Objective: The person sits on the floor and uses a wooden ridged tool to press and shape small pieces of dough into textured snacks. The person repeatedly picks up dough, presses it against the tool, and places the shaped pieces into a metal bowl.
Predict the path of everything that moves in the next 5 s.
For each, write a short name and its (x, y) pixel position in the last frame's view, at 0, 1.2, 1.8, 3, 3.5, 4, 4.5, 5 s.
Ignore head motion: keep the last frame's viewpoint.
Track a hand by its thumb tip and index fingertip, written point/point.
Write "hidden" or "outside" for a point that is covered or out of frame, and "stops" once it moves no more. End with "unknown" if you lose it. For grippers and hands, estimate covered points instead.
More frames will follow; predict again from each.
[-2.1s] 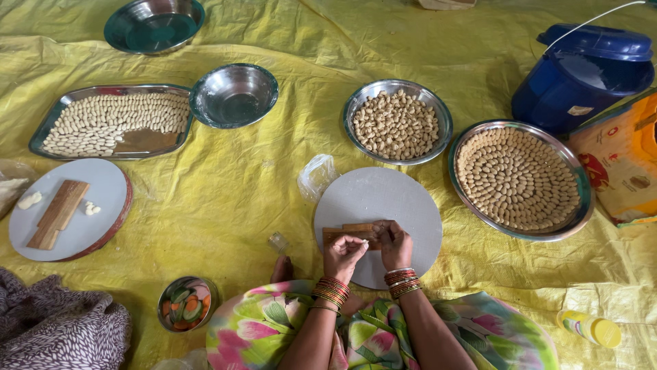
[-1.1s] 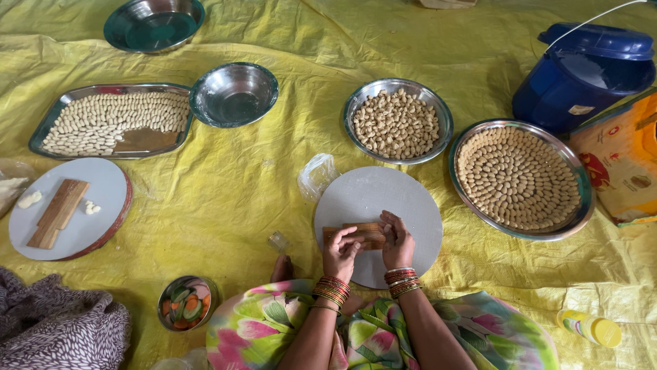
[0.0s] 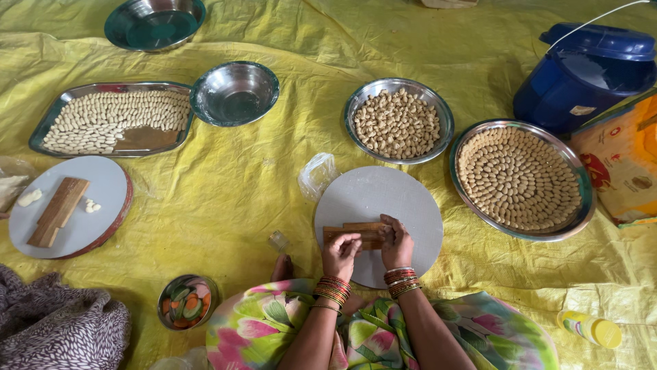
left hand: (359, 240)/(360, 236) (351, 241)/(354, 234) (350, 237)/(351, 235) (335, 243)/(324, 237) (332, 230)/(329, 231) (339, 229)/(338, 237) (338, 230)/(337, 244) (338, 231)/(337, 245)
right hand: (388, 224)/(382, 217) (379, 226)/(380, 222) (374, 225)/(383, 238) (385, 226)/(388, 228) (394, 221)/(393, 226) (392, 226)/(392, 224) (391, 227)/(390, 221) (385, 224)/(385, 224)

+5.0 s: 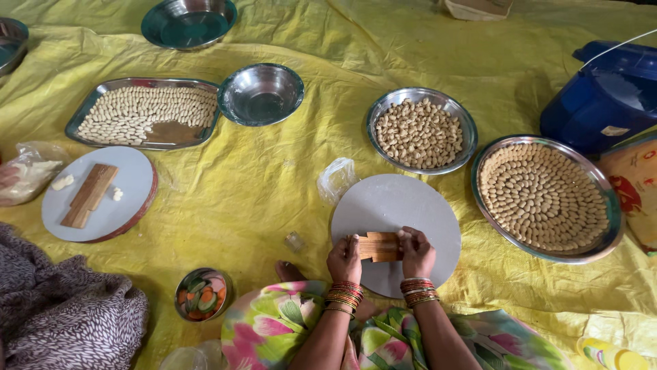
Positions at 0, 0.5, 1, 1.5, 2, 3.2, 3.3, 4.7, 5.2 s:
left hand: (355, 236)/(353, 249) (356, 235)/(356, 249) (355, 236)/(355, 251) (354, 235)/(355, 247) (353, 237)/(354, 248) (351, 238)/(349, 249) (350, 241)/(346, 249) (348, 238)/(344, 235) (362, 237)/(362, 236)
right hand: (403, 232)/(402, 232) (405, 233)/(403, 233) (383, 243)/(384, 239) (380, 246)/(383, 239) (385, 245)/(389, 240) (409, 239)/(406, 237) (413, 237)/(408, 234) (380, 269)/(375, 267) (403, 236)/(401, 223)

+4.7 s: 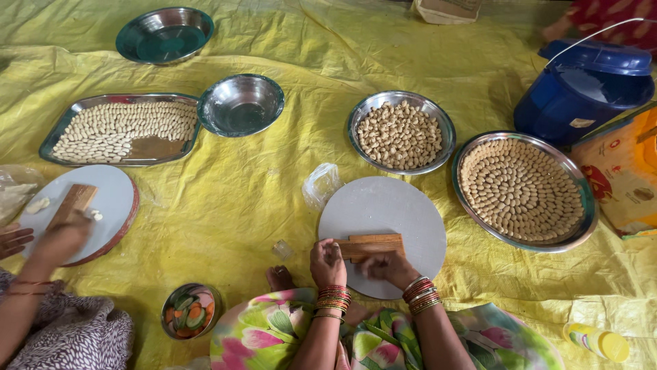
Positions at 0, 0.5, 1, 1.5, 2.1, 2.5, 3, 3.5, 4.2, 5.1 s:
left hand: (335, 243)/(331, 240) (349, 241)/(350, 240) (356, 245)/(358, 236) (338, 250)/(325, 244) (341, 244)/(331, 241) (330, 239)/(336, 242) (341, 240)/(347, 248) (340, 241)/(346, 243) stops
right hand: (369, 272)/(364, 270) (389, 237)/(386, 225) (356, 269)/(355, 257) (397, 240)/(397, 234) (399, 235)/(397, 238) (392, 235)/(395, 244) (395, 236)/(393, 239) (392, 237)/(391, 238) (386, 237)/(388, 240) (374, 244)/(375, 242)

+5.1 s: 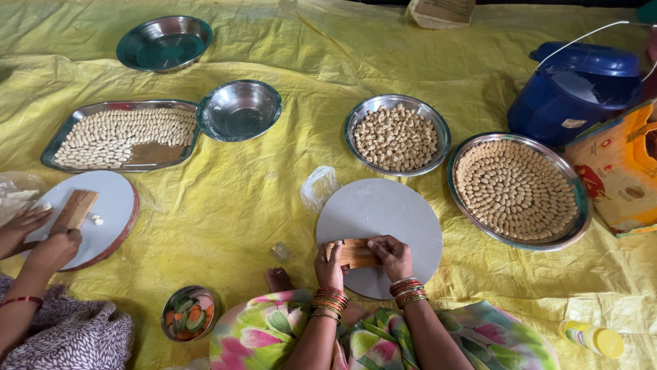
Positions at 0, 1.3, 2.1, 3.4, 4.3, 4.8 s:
wooden ridged board: (355, 253) (355, 253) (356, 252) (356, 250) (370, 246) (405, 219)
left hand: (338, 241)/(340, 244) (338, 243)/(338, 243) (340, 243)/(337, 240) (333, 248)/(317, 242) (346, 250)/(335, 236) (364, 259)/(346, 235)
right hand: (371, 244)/(372, 242) (371, 248)/(374, 242) (379, 247)/(377, 242) (374, 279)/(370, 278) (362, 266)/(385, 231) (388, 247)/(420, 232)

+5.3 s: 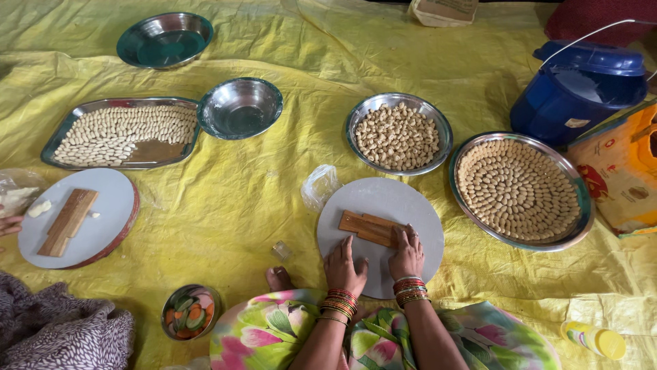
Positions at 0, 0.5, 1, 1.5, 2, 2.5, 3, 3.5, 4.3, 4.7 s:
wooden ridged board: (373, 229) (416, 223) stops
left hand: (365, 260)/(348, 234) (373, 270)/(350, 239) (361, 262)/(360, 229) (374, 281)/(356, 228) (374, 287)/(361, 235) (379, 280)/(374, 235) (401, 243)/(396, 211) (409, 245)/(401, 215) (416, 251)/(407, 219) (418, 254)/(414, 220)
right hand: (400, 255)/(397, 224) (380, 246)/(381, 231) (375, 256)/(379, 234) (386, 264)/(374, 239) (391, 254)/(373, 242) (413, 247)/(394, 237) (435, 263)/(411, 233) (461, 187)/(450, 162) (444, 176)/(453, 174) (453, 132)/(454, 118)

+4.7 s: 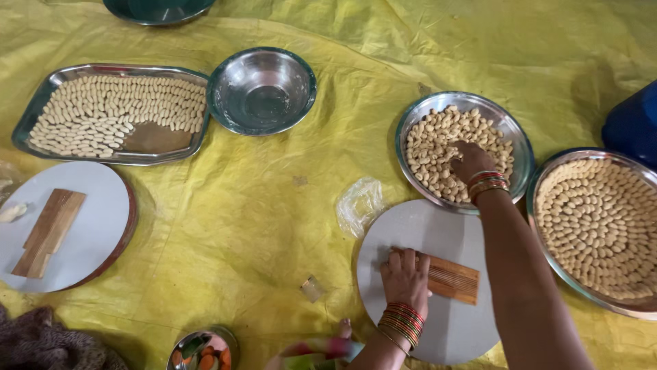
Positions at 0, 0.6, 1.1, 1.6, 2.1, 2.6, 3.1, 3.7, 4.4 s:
wooden ridged board: (435, 275) (435, 275) (435, 275) (435, 275) (392, 244) (372, 241) (366, 244) (387, 239) (385, 232)
left hand: (426, 296)/(419, 259) (425, 289)/(419, 251) (415, 269)/(416, 249) (408, 267)/(407, 246) (379, 262)/(370, 237) (355, 257)/(347, 243) (343, 271)/(342, 242) (369, 271)/(362, 250) (363, 245)/(366, 238)
right hand: (454, 162)/(454, 147) (451, 157)/(451, 151) (436, 186)/(441, 188) (448, 221)/(446, 218) (431, 265)/(429, 261) (400, 256)/(403, 256) (396, 259)/(398, 258) (396, 249)/(393, 248) (385, 249)/(385, 242)

